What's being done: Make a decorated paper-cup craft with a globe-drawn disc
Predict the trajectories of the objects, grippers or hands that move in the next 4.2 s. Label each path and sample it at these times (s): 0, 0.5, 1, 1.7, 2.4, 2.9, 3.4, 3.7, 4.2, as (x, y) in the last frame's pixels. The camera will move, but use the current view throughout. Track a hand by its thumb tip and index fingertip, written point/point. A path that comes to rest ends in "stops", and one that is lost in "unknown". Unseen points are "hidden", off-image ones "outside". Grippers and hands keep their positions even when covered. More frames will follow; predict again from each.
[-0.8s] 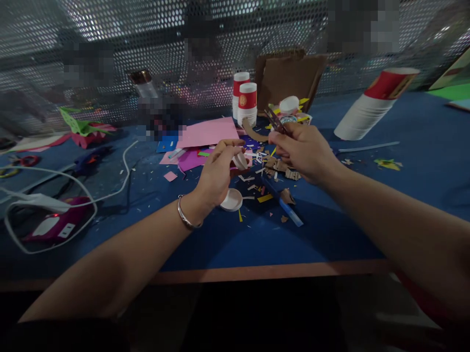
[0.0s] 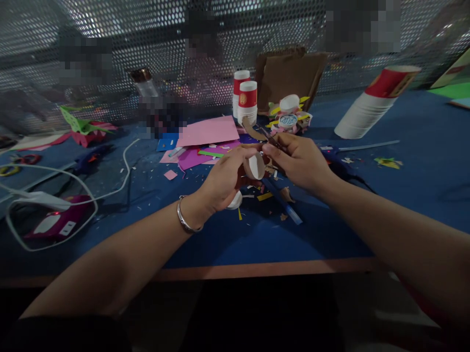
cut paper-cup base: (254, 166) (255, 167) (257, 211) (263, 193) (252, 161) (253, 157) (248, 154) (254, 160) (257, 156)
small dark metal snips: (270, 138) (277, 144) (279, 144) (274, 146) (269, 136) (267, 135) (270, 137) (266, 138) (266, 134)
left hand: (255, 149)/(262, 150) (254, 147)/(261, 154) (270, 172)/(269, 165) (253, 180)/(255, 184) (242, 156)/(244, 151) (268, 165)/(252, 147) (254, 167)/(244, 145) (258, 172)/(254, 150) (272, 166)/(248, 148)
right hand: (258, 144)/(271, 157) (258, 144)/(272, 157) (260, 139)/(280, 156) (259, 150)/(273, 159) (251, 150)/(271, 156) (254, 149)/(264, 156) (257, 143)/(267, 156) (253, 152)/(262, 157) (256, 150)/(267, 155)

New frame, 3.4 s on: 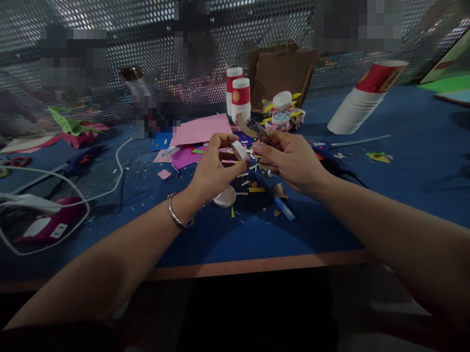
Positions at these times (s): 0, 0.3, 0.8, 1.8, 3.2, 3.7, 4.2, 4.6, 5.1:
cut paper-cup base: (239, 152) (245, 157) (248, 152) (249, 151) (249, 151) (250, 151) (248, 152) (232, 144) (203, 128)
small dark metal snips: (261, 134) (256, 135) (257, 131) hidden (267, 142) (267, 142) (266, 143) (267, 135) (256, 164)
left hand: (247, 165)/(237, 143) (251, 169)/(246, 147) (264, 163)/(241, 145) (256, 167)/(244, 136) (255, 163)/(249, 140) (256, 165)/(248, 139) (257, 167)/(247, 140) (235, 149)/(231, 133) (219, 133)/(203, 121)
right hand: (247, 140)/(259, 153) (243, 149)/(254, 154) (248, 147)/(259, 152) unknown

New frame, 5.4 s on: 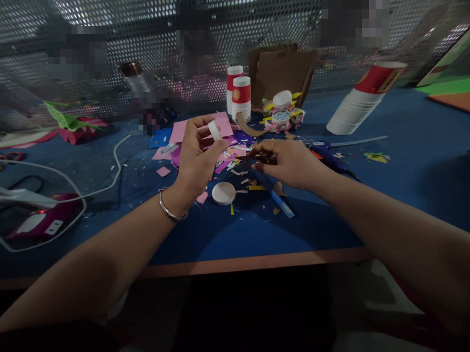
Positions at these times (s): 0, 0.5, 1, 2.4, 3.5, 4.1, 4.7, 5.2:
cut paper-cup base: (214, 131) (214, 133) (219, 134) (235, 140) (244, 150) (244, 151) (245, 151) (248, 153)
small dark metal snips: (259, 155) (263, 150) (262, 156) (260, 139) (260, 139) (261, 137) (267, 133) (267, 136)
left hand: (229, 144)/(214, 122) (232, 140)/(211, 122) (236, 145)/(219, 120) (248, 156)/(229, 126) (266, 172)/(235, 141) (264, 170)/(235, 142) (263, 168)/(236, 142) (263, 172)/(241, 143)
right hand: (255, 167)/(248, 158) (256, 158)/(252, 151) (260, 163)/(253, 158) (254, 137)/(261, 144) (252, 138)/(261, 146) (255, 140)/(261, 147) (260, 132)/(268, 146) (256, 136)/(263, 144)

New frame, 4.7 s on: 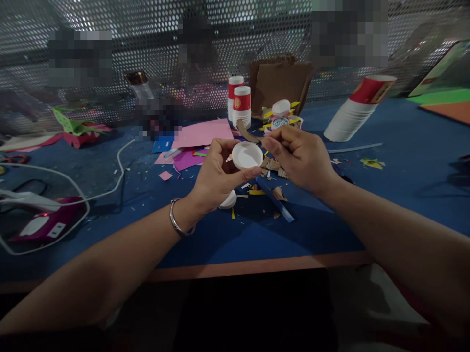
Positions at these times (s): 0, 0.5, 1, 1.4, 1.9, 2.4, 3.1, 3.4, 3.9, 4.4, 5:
cut paper-cup base: (247, 156) (249, 159) (251, 160) (247, 158) (249, 162) (241, 154) (240, 147) (238, 149) stops
small dark metal snips: (267, 140) (267, 142) (266, 138) (270, 138) (272, 138) (265, 145) (256, 155) stops
left hand: (264, 173)/(237, 148) (264, 177)/(242, 149) (263, 181)/(246, 149) (261, 181)/(244, 146) (260, 179)/(248, 150) (258, 175)/(241, 141) (252, 162)/(245, 135) (248, 165)/(244, 139) (247, 164)/(248, 141) (248, 165)/(243, 141) (245, 167)/(249, 146)
right hand: (261, 139)/(268, 152) (258, 143)/(263, 150) (253, 149)/(267, 153) (255, 147)/(265, 153) (256, 152)/(269, 154) (266, 132)/(266, 158) (251, 155)/(262, 169) (249, 156)/(262, 171) (249, 157)/(273, 171) (252, 151)/(273, 169) (252, 153)/(273, 171)

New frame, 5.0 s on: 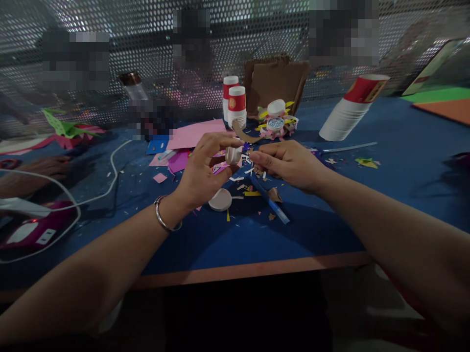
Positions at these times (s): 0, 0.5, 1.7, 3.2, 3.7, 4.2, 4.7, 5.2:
cut paper-cup base: (234, 154) (234, 151) (238, 176) (240, 181) (239, 185) (241, 175) (233, 160) (236, 164)
left hand: (240, 168)/(243, 147) (241, 168)/(242, 149) (247, 165)/(245, 176) (260, 185)/(248, 180) (254, 185)/(243, 184) (260, 180)/(245, 173) (246, 161)/(236, 157) (252, 172)/(240, 165)
right hand: (244, 155)/(267, 172) (243, 156)/(266, 174) (243, 171)/(250, 169) (250, 177)/(258, 177) (246, 181)/(251, 177) (246, 166)/(255, 166) (246, 160)/(251, 163) (242, 173)/(256, 168)

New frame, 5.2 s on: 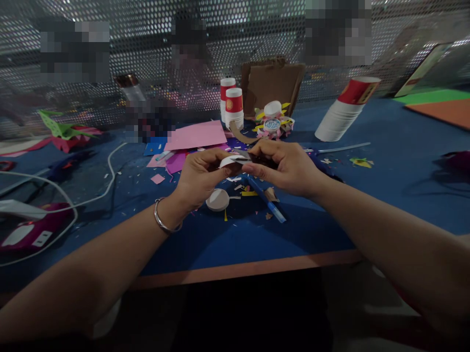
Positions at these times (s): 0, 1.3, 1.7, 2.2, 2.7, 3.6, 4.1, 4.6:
cut paper-cup base: (233, 164) (232, 169) (232, 169) (231, 167) (234, 162) (237, 169) (239, 174) (226, 151)
small dark metal snips: (247, 156) (245, 156) (245, 156) (247, 156) (251, 151) (253, 157) (258, 154) (244, 156)
left hand: (249, 173)/(237, 165) (248, 171)/(236, 167) (249, 171)/(233, 169) (249, 164)/(236, 168) (242, 162)/(226, 157) (246, 154)/(233, 165) (241, 179)/(241, 161) (238, 172)/(226, 138)
right hand: (239, 173)/(252, 168) (241, 164)/(257, 172) (239, 164)/(257, 174) (240, 160)/(261, 172) (245, 149)/(256, 162) (239, 171)/(248, 164) (241, 167)/(246, 161) (239, 157)/(248, 166)

